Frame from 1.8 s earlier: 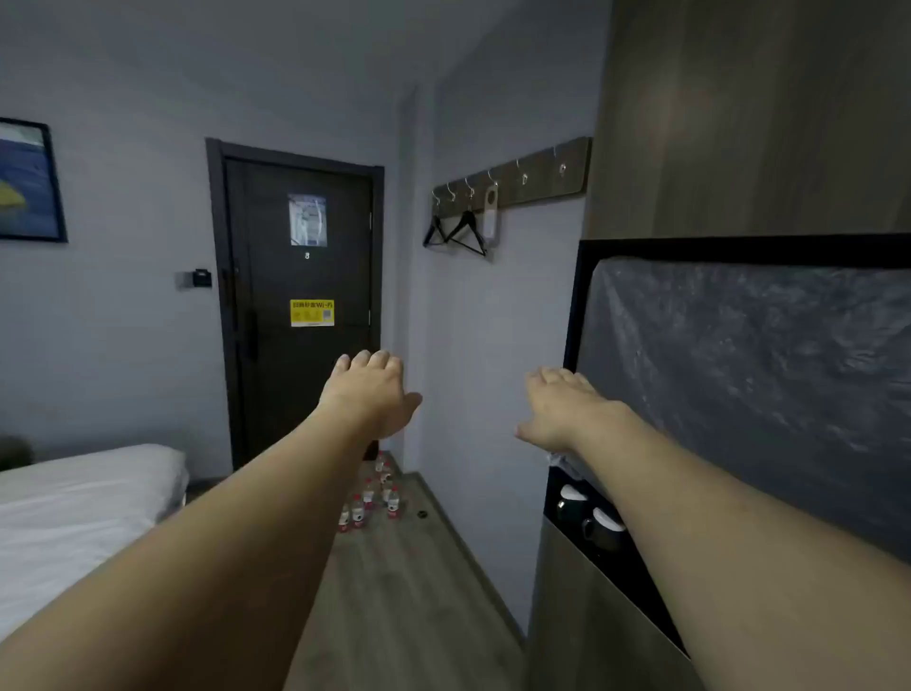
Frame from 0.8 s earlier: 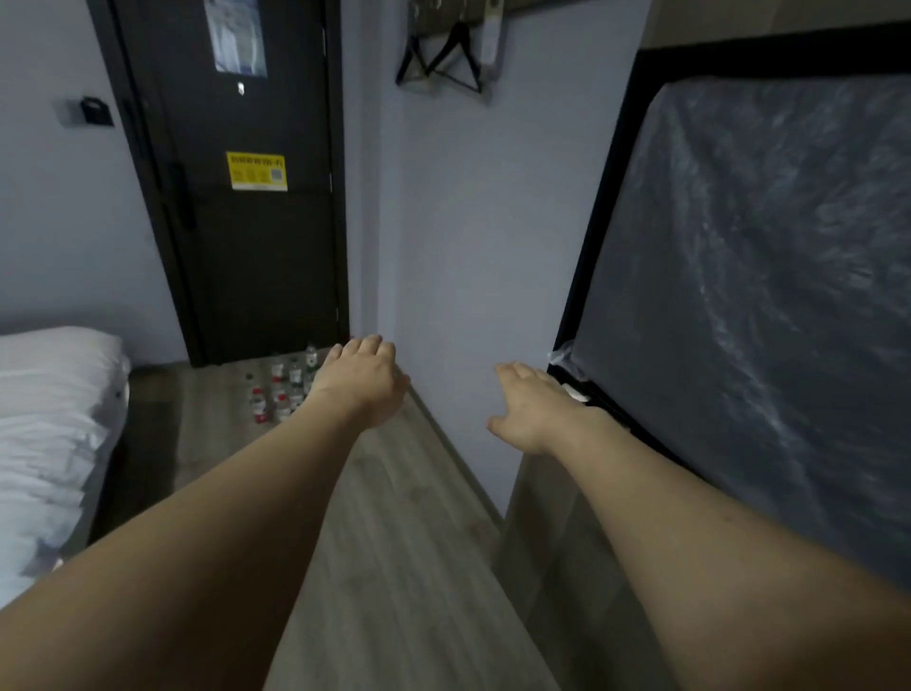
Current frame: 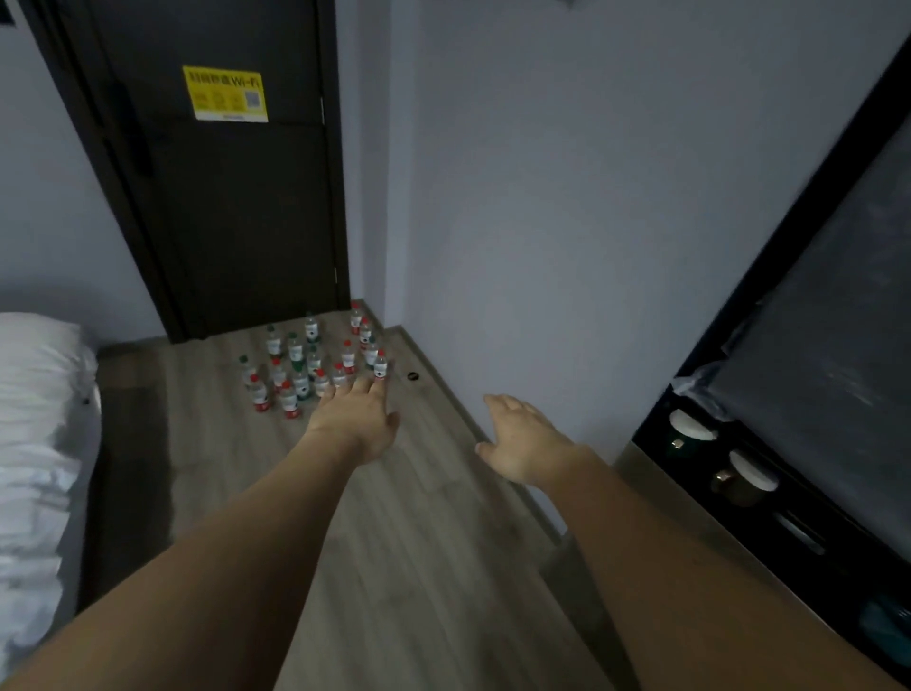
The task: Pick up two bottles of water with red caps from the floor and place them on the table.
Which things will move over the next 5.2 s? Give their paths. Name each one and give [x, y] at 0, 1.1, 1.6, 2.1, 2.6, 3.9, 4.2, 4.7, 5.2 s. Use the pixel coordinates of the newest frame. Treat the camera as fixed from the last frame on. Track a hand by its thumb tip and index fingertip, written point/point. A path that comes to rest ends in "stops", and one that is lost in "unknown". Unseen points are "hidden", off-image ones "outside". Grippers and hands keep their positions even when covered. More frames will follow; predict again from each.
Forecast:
red-capped water bottle: [279, 373] [279, 373] [279, 373] [279, 373] [279, 373] [273, 314] [264, 231] [256, 165] [289, 159]
red-capped water bottle: [322, 383] [322, 383] [322, 383] [322, 383] [322, 383] [311, 340] [303, 259] [307, 196] [333, 194]
left hand: [397, 410]/[382, 372] [263, 265]/[266, 253] [251, 233]/[252, 225] [259, 268]/[263, 263] [278, 353]/[282, 345] [278, 309]/[271, 306] [271, 227]/[263, 222] [267, 152]/[261, 150] [305, 146]/[301, 147]
right hand: [481, 437]/[489, 389] [309, 266]/[321, 247] [306, 243]/[317, 237] [297, 265]/[308, 260] [313, 357]/[323, 356] [309, 324]/[315, 325] [301, 239]/[308, 242] [308, 168]/[315, 171] [336, 165]/[341, 167]

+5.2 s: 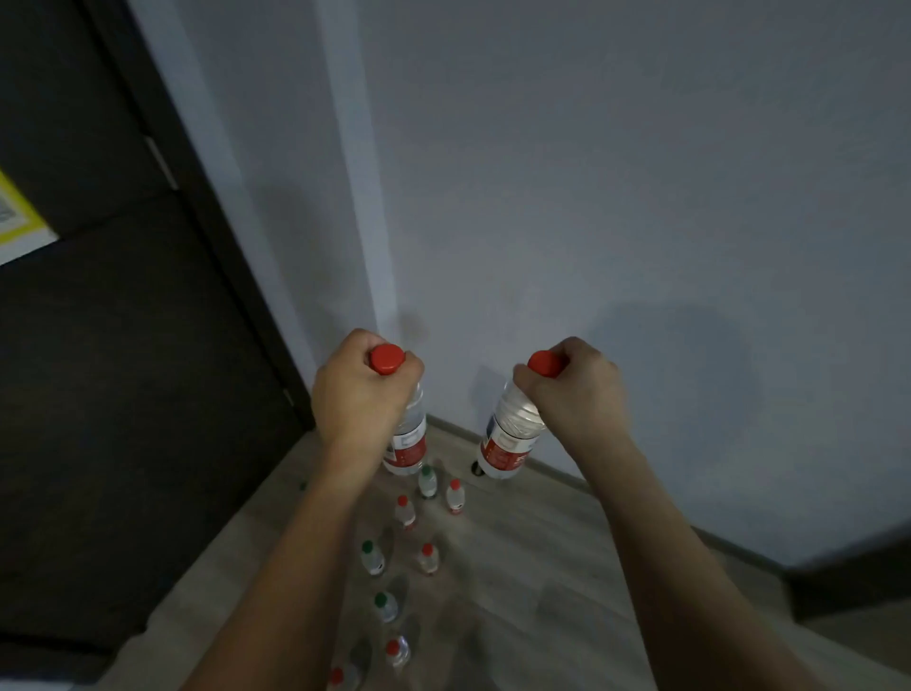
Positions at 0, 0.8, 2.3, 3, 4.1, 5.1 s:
red-capped water bottle: [403, 420] [864, 499] hidden hidden hidden hidden
red-capped water bottle: [514, 423] outside hidden hidden hidden hidden
left hand: [411, 358]/[397, 364] outside/[877, 439] unknown
right hand: [523, 369]/[542, 370] outside unknown

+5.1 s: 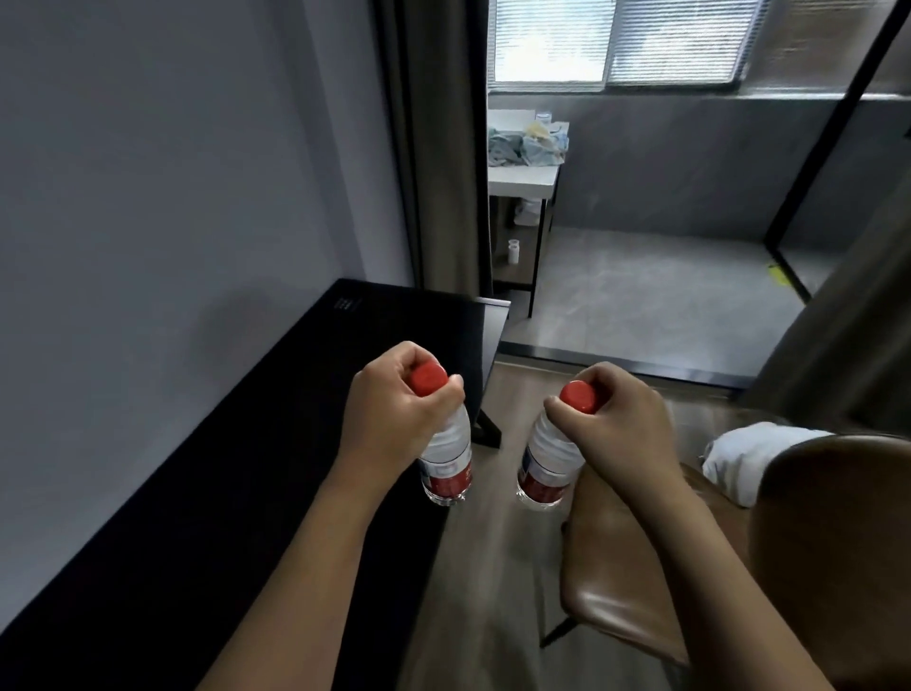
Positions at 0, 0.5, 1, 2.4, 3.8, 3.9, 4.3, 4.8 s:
red-capped water bottle: [444, 442] [431, 385] [409, 349] [346, 335] [357, 309] [357, 309] [357, 309] hidden
red-capped water bottle: [552, 449] [517, 337] [478, 273] [370, 251] [371, 247] [371, 247] hidden hidden
left hand: [458, 379]/[440, 388] [447, 286]/[437, 291] [421, 248]/[413, 251] [350, 260]/[342, 260] [206, 326]/[171, 324] [162, 363]/[121, 364] outside outside
right hand: [547, 403]/[572, 405] [507, 301]/[523, 301] [472, 246]/[482, 245] [361, 246]/[364, 243] [264, 295]/[239, 272] [233, 320]/[204, 297] [103, 479]/[47, 458] outside

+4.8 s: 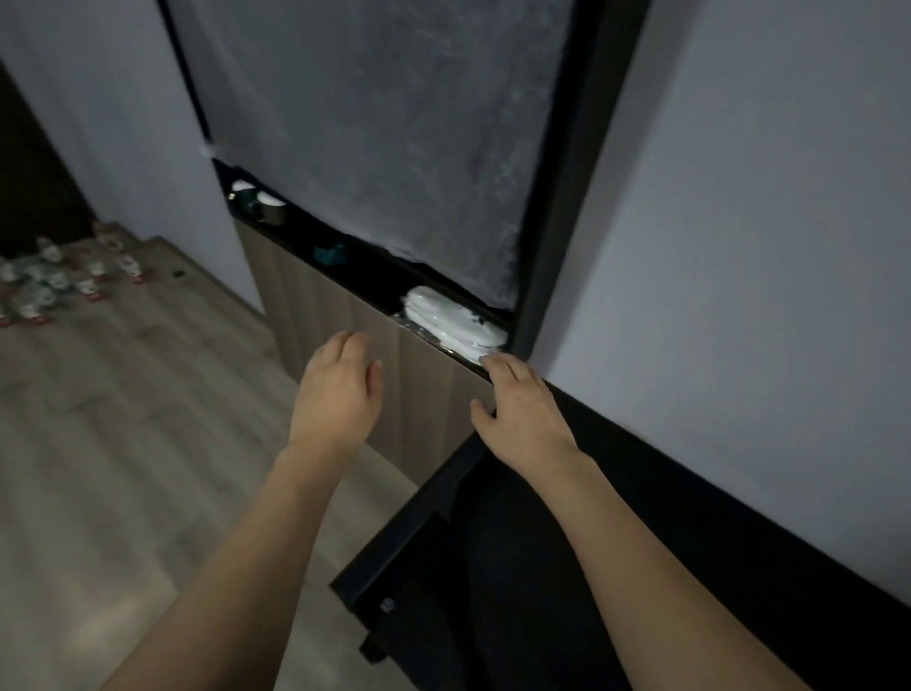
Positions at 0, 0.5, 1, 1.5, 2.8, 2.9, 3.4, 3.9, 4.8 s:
left hand: [370, 367]/[357, 349] [137, 332]/[132, 314] [80, 271]/[73, 259] [19, 212]/[14, 204] outside outside outside outside outside
right hand: [474, 398]/[483, 353] [234, 352]/[245, 313] [154, 285]/[164, 258] [88, 223]/[97, 204] outside outside outside outside outside/[1, 276]

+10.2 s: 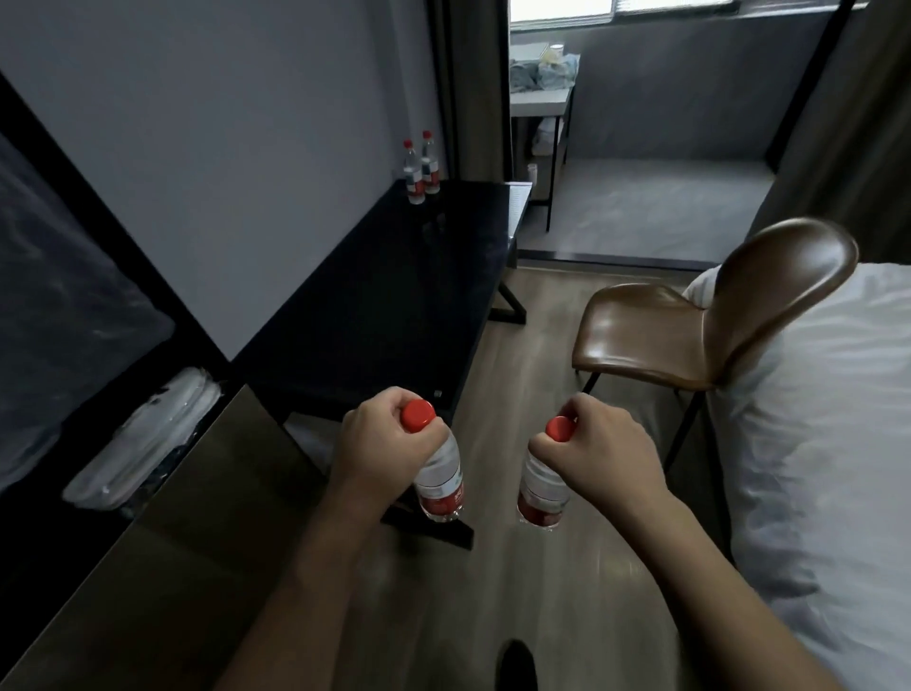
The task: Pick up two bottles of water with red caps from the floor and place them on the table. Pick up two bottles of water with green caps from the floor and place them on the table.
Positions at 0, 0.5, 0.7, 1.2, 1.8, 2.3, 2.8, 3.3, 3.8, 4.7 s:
red-capped water bottle: [436, 466] [476, 256] [488, 220] [493, 151] [462, 118] [461, 107] [464, 125] [462, 121] [459, 118] hidden
red-capped water bottle: [547, 477] [548, 291] [544, 245] [536, 177] [495, 138] [475, 125] [471, 133] [469, 130] [467, 112] hidden
left hand: [438, 423]/[429, 419] [473, 255]/[466, 251] [483, 226]/[476, 224] [484, 165]/[478, 165] [459, 136]/[454, 136] [458, 123]/[452, 127] [462, 140]/[456, 140] [460, 135]/[447, 137] [409, 142]/[395, 143] [352, 208]/[333, 214]
right hand: [540, 436]/[561, 430] [543, 262]/[556, 262] [538, 225]/[552, 226] [530, 163]/[540, 164] [491, 130]/[499, 128] [468, 122]/[473, 123] [465, 131]/[470, 132] [462, 127]/[464, 121] [425, 123]/[417, 113] [373, 194]/[349, 182]

